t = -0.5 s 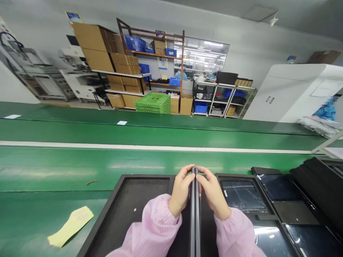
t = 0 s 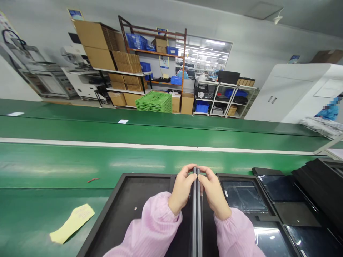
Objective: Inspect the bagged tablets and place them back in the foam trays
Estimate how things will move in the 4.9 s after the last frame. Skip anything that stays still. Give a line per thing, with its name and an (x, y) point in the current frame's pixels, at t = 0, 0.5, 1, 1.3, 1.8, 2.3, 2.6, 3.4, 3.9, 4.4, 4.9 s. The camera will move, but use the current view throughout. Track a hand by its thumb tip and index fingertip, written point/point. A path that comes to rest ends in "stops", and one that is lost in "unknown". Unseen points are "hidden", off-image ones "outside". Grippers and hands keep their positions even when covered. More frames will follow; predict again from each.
gray tablet in clear plastic: (194, 218) (195, 219) (196, 224) (195, 227) (197, 225) (197, 230) (197, 237) (195, 238) (193, 242) outside outside
gray tablet in clear plastic: (199, 218) (201, 219) (202, 224) (201, 227) (203, 225) (203, 230) (204, 237) (202, 238) (199, 242) outside outside
left hand: (196, 176)/(196, 168) (197, 175)/(197, 168) (197, 174)/(197, 168) (197, 174)/(197, 167) (198, 181)/(198, 167) (198, 183)/(198, 167) (199, 182)/(199, 167) (197, 188)/(198, 167) (189, 223)/(190, 198) outside/(204, 212) (186, 240)/(196, 207)
right hand: (198, 176)/(197, 170) (199, 176)/(198, 170) (200, 176)/(198, 170) (199, 176)/(198, 170) (200, 180)/(199, 169) (201, 183)/(199, 169) (201, 182)/(199, 169) (200, 189)/(199, 169) (204, 224)/(203, 202) outside/(210, 206) (212, 235)/(198, 196)

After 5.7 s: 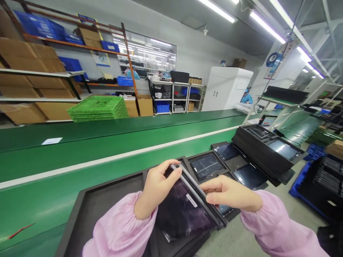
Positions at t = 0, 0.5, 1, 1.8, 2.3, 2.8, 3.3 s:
gray tablet in clear plastic: (183, 210) (186, 206) (187, 202) (186, 203) (184, 208) (176, 200) (174, 202)
gray tablet in clear plastic: (199, 193) (204, 190) (203, 189) (199, 186) (196, 190) (190, 182) (181, 201)
left hand: (179, 168)/(179, 166) (186, 168)/(183, 170) (185, 167)/(182, 171) (182, 163)/(180, 167) (178, 165)/(176, 168) (166, 171)/(165, 174) (170, 188)/(180, 200)
right hand: (207, 202)/(191, 198) (208, 199)/(204, 207) (205, 195)/(204, 203) (208, 195)/(196, 197) (214, 209)/(196, 200) (181, 223)/(179, 224) (181, 210)/(175, 184)

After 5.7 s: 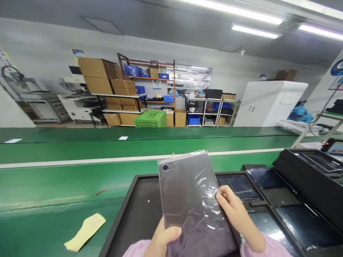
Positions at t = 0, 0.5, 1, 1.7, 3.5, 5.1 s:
gray tablet in clear plastic: (196, 211) (192, 210) (186, 204) (137, 216) (172, 200) (149, 199)
gray tablet in clear plastic: hidden hidden hidden (218, 201) (200, 216) (200, 216)
black foam tray: (247, 204) (247, 204) (247, 204) (247, 204) (247, 204) (215, 201)
gray tablet in clear plastic: (238, 187) (238, 187) (238, 187) (238, 187) (238, 187) (192, 178)
gray tablet in clear plastic: (266, 232) (266, 232) (266, 232) (266, 232) (266, 232) (244, 218)
left hand: (181, 228)/(185, 207) (179, 234)/(181, 219) (177, 230)/(184, 217) (131, 228)/(130, 221) (168, 218)/(176, 198) unknown
right hand: (217, 193)/(218, 198) (175, 237)/(174, 253) (202, 216)/(206, 220) (218, 192)/(217, 178) unknown

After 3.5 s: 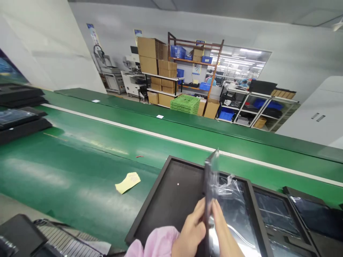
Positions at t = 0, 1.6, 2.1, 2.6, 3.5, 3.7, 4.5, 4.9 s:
gray tablet in clear plastic: (210, 203) (179, 184) hidden hidden hidden hidden hidden hidden
black foam tray: (284, 234) (248, 219) (207, 219) (199, 221) (198, 220) (198, 218) stops
gray tablet in clear plastic: (275, 212) (222, 179) (175, 204) stops
gray tablet in clear plastic: (289, 250) (280, 256) (225, 221) stops

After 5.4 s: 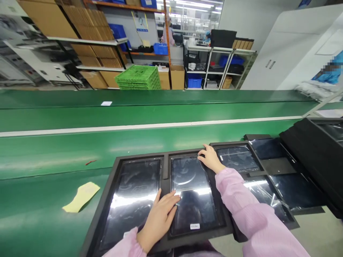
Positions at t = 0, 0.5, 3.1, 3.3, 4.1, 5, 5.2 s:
gray tablet in clear plastic: (134, 201) (134, 201) (134, 201) (133, 191) (126, 235) (135, 202) (144, 201)
gray tablet in clear plastic: (193, 193) (193, 193) hidden hidden (105, 232) (149, 189) (147, 193)
left hand: (174, 206)/(182, 200) (168, 203)/(168, 210) unknown
right hand: (199, 156)/(199, 155) (225, 203)/(217, 207) unknown

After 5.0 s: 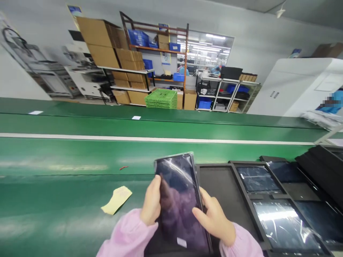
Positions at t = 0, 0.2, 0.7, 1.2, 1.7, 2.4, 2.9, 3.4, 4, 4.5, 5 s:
gray tablet in clear plastic: (180, 206) (187, 205) (182, 200) (179, 198) (178, 197) (179, 203) (182, 214) (178, 203) (186, 212) (187, 200) (186, 183)
gray tablet in clear plastic: (197, 193) (195, 195) (183, 195) (181, 189) (178, 185) (178, 190) (179, 205) (177, 202) (189, 216) (189, 202) (190, 183)
left hand: (160, 179)/(165, 182) (179, 177)/(175, 171) (176, 158)/(179, 155) (176, 163)/(177, 158) (173, 164)/(176, 158) (175, 168)/(176, 156) (175, 169)/(175, 154) (167, 214)/(165, 192) (174, 164)/(186, 168) (175, 156)/(186, 160) (176, 191)/(174, 173)
right hand: (193, 207)/(190, 187) (190, 202)/(188, 184) (180, 160)/(180, 155) (178, 162)/(178, 158) (177, 163)/(177, 158) (176, 169)/(176, 158) (176, 169)/(177, 155) (184, 211)/(183, 194) (182, 170)/(184, 158) (182, 163)/(184, 154) unknown

